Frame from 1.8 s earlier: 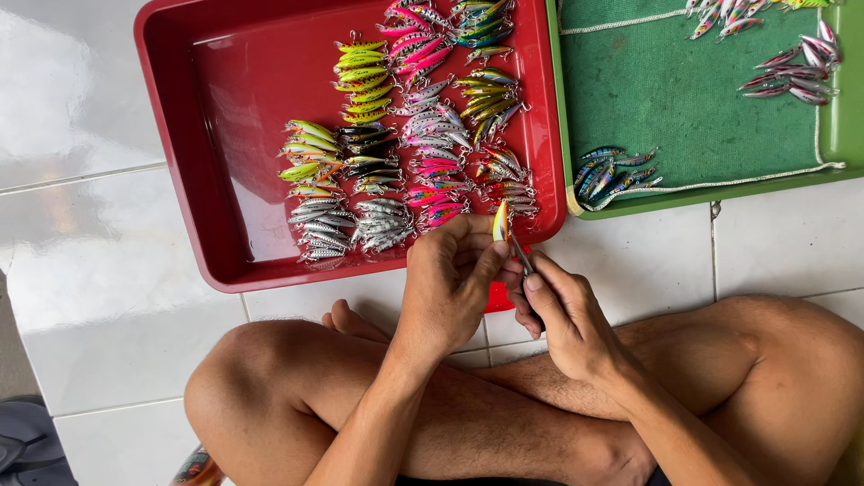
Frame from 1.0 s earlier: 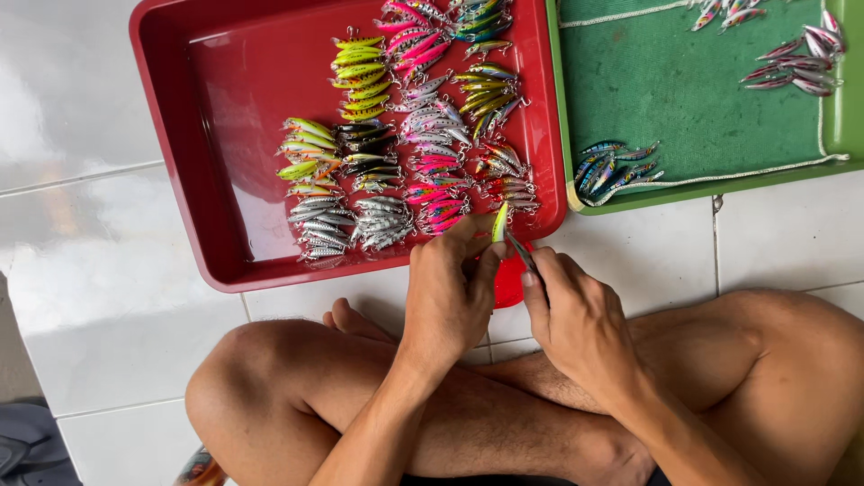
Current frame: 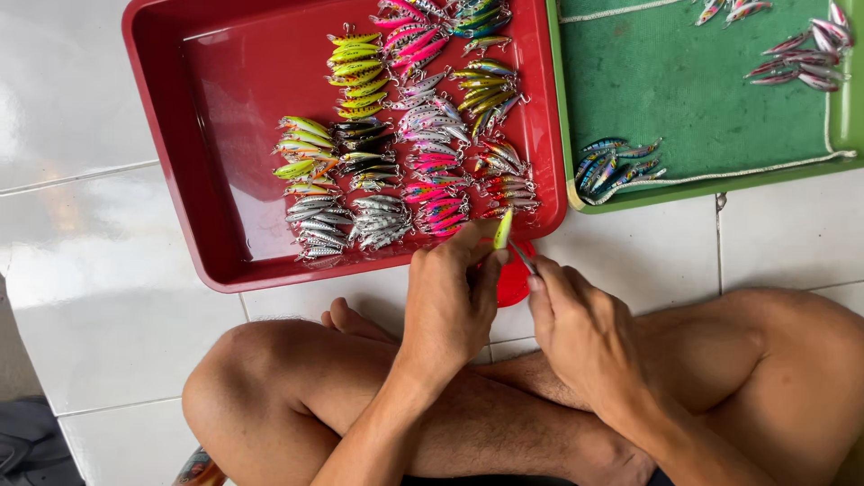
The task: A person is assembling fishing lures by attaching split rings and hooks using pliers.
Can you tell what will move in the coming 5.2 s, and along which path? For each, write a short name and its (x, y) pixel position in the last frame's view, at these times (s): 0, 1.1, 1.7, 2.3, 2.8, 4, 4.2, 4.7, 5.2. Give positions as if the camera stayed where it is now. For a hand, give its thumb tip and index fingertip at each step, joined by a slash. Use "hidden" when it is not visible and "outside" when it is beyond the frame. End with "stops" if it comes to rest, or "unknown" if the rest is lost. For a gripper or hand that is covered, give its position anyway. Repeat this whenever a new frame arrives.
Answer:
split ring pliers with black handles: (527, 263) (508, 270) (565, 230) (607, 119) (590, 218) (533, 285) (533, 287) (540, 285) (563, 299)
yellow and white fishing lure: (504, 229) (412, 195) hidden hidden hidden hidden hidden hidden hidden
blue striped fishing lure: hidden hidden hidden hidden (517, 228) (448, 210) (447, 212) (457, 237) (469, 265)
small metal fishing hook: hidden hidden hidden hidden hidden (484, 270) (485, 269) (485, 269) (525, 281)
left hand: (497, 253)/(508, 234) (404, 222)/(396, 199) (280, 159)/(283, 145) (463, 231)/(458, 204) (537, 243)/(530, 217) (454, 230)/(472, 210) (456, 229)/(472, 209) (467, 242)/(481, 234) (514, 275)/(534, 276)
right hand: (535, 281)/(528, 259) (518, 284)/(504, 271) (570, 246)/(546, 245) (608, 143)/(605, 121) (532, 244)/(555, 214) (521, 298)/(524, 277) (522, 299)/(526, 276) (521, 300)/(527, 277) (574, 316)/(552, 304)

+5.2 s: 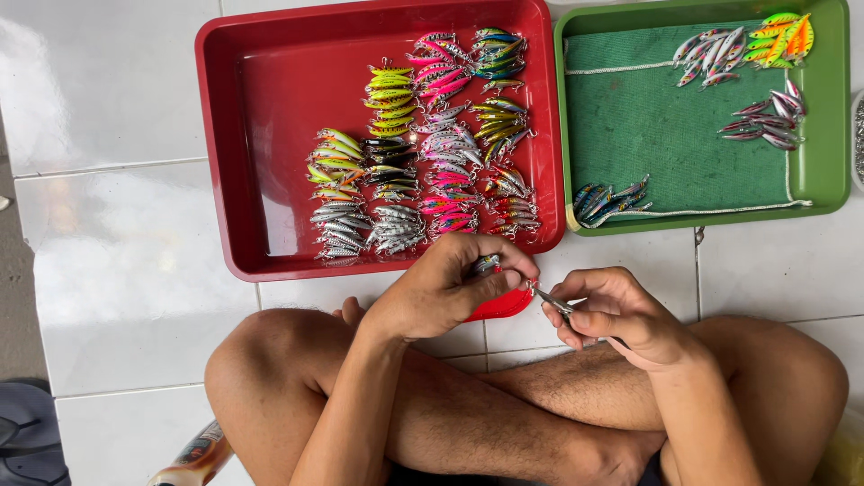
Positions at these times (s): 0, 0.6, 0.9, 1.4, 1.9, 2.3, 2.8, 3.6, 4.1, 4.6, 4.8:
split ring pliers with black handles: (560, 308) (564, 294) (574, 298) (589, 272) (587, 274) (582, 275) (610, 292) (604, 280) (607, 307) (590, 294) (553, 299)
blue striped fishing lure: (485, 263) (477, 250) (473, 247) (504, 261) (503, 262) (509, 269) (503, 266) (503, 265) (504, 264) (495, 252) (497, 247)
small metal fishing hook: (529, 285) (521, 259) (525, 260) (551, 281) (550, 280) (554, 292) (557, 290) (554, 287) (559, 286) (542, 264) (545, 258)
left hand: (523, 274)/(540, 276) (519, 262)/(524, 259) (524, 256)/(525, 253) (567, 282)/(572, 272) (570, 281)/(571, 276) (572, 283)/(581, 278) (557, 297)/(557, 281) (559, 280)/(561, 278) (561, 275)/(565, 273) (545, 257)/(549, 255) (542, 257)/(546, 257)
right hand: (569, 322)/(550, 312) (553, 289)/(560, 271) (552, 317)/(560, 287) (555, 285)/(566, 261) (553, 287)/(565, 264) (559, 291)/(556, 273) (573, 284)/(594, 274) (562, 288)/(582, 273) (563, 284)/(585, 288) (582, 311)/(564, 291) (555, 314)/(531, 309)

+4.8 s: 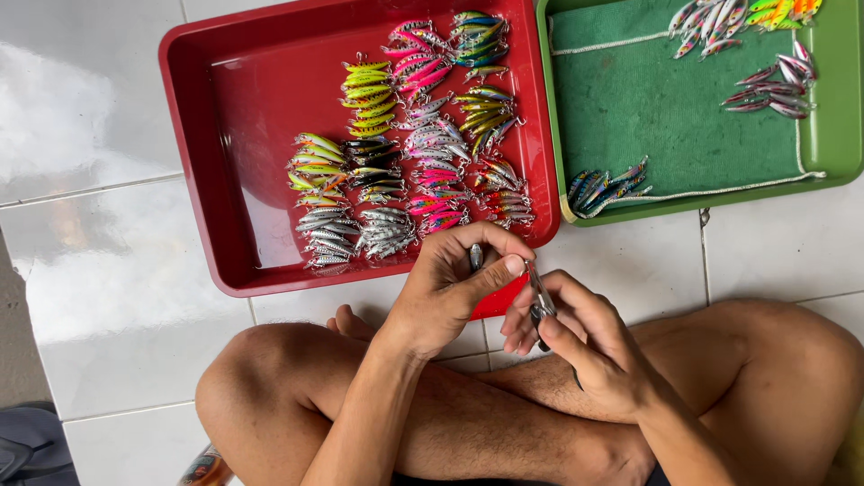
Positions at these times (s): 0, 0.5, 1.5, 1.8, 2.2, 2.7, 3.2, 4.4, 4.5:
split ring pliers with black handles: (543, 302) (541, 301) (545, 298) (540, 321) (536, 320) (541, 309) (575, 271) (538, 281) (537, 280)
blue striped fishing lure: (477, 255) (475, 257) (475, 258) (476, 255) (477, 256) (477, 248) (500, 244) hidden hidden
left hand: (525, 263)/(530, 262) (524, 261)/(532, 257) (522, 260)/(528, 259) (524, 261)/(529, 262) (526, 261)/(533, 263) (515, 248)/(523, 230) (505, 249)/(511, 240) (507, 249)/(517, 247) (507, 249)/(516, 248)
right hand: (544, 320)/(522, 313) (543, 308)/(520, 311) (543, 311)/(521, 300) (553, 307)/(507, 321) (552, 306)/(506, 320) (555, 293)/(515, 309) (583, 250)/(545, 248) (544, 285)/(514, 289) (543, 284)/(514, 289)

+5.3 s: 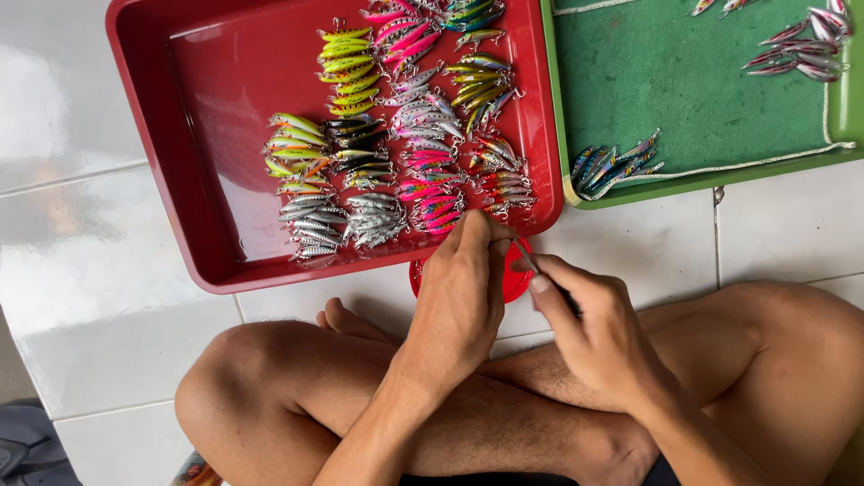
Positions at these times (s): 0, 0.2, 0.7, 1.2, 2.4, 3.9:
split ring pliers with black handles: (537, 271) (545, 299) (532, 294) (525, 262) (552, 275) (568, 263)
left hand: (496, 249)/(495, 250) (500, 267)/(497, 252) (483, 273)/(497, 252) (481, 267)/(493, 253) (442, 226)/(458, 213) (495, 262)/(472, 200)
right hand: (534, 279)/(520, 284) (548, 277)/(518, 302) (534, 280)/(526, 311) (531, 278)/(524, 267) (535, 284)/(549, 265) (526, 291)/(545, 264)

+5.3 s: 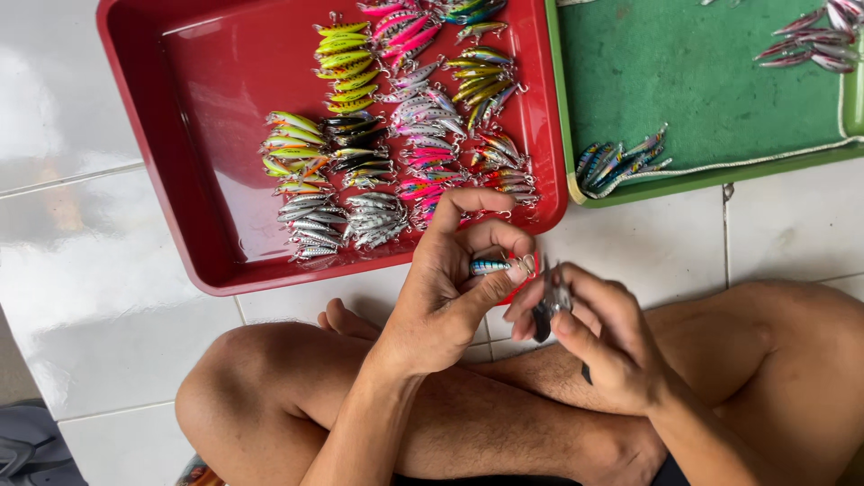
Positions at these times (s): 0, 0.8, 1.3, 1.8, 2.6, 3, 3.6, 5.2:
split ring pliers with black handles: (555, 298) (563, 324) (530, 300) (534, 295) (533, 263) (529, 262) (529, 266) (517, 255)
blue striped fishing lure: (489, 266) (490, 262) (487, 258) (487, 245) (504, 230) stops
small metal fishing hook: (525, 263) (534, 259) (527, 250) (521, 239) hidden hidden hidden hidden
left hand: (526, 270)/(513, 213) (528, 268)/(504, 208) (520, 252)/(490, 220) (516, 255)/(482, 206) (510, 251)/(517, 237) (511, 251)/(515, 237) (508, 251)/(513, 239) (492, 252)/(500, 237)
right hand: (560, 315)/(527, 306) (568, 302)/(554, 351) (538, 295)/(503, 329) (548, 276)/(522, 308) (539, 268)/(518, 296) (537, 266)/(520, 296) (537, 266)/(517, 298) (524, 271)/(529, 279)

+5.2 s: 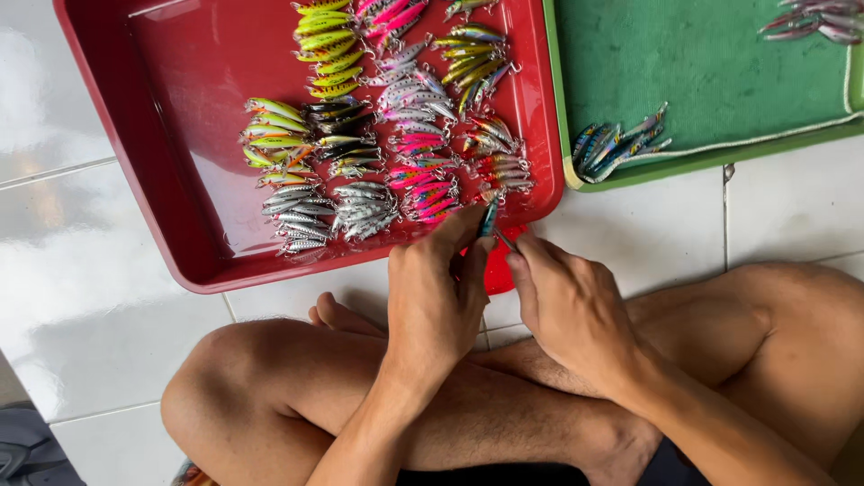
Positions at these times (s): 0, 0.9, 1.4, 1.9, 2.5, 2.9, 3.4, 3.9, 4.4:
split ring pliers with black handles: (509, 244) (536, 281) (517, 250) (536, 259) (535, 251) stops
blue striped fishing lure: (489, 220) (493, 221) (497, 225) (278, 151) (252, 76) (256, 73) (261, 76) (245, 51) (247, 56)
left hand: (482, 242)/(491, 226) (494, 250)/(499, 222) (492, 251)/(501, 226) (272, 187)/(270, 163) (223, 63)/(256, 67) (249, 76)/(255, 65) (238, 78)/(263, 65) (228, 58)/(242, 48) (240, 70)/(248, 57)
right hand: (517, 261)/(522, 268) (533, 261)/(513, 321) (524, 254)/(517, 298) (534, 256)/(501, 262) (532, 249)/(507, 259) (528, 249)/(503, 259) stops

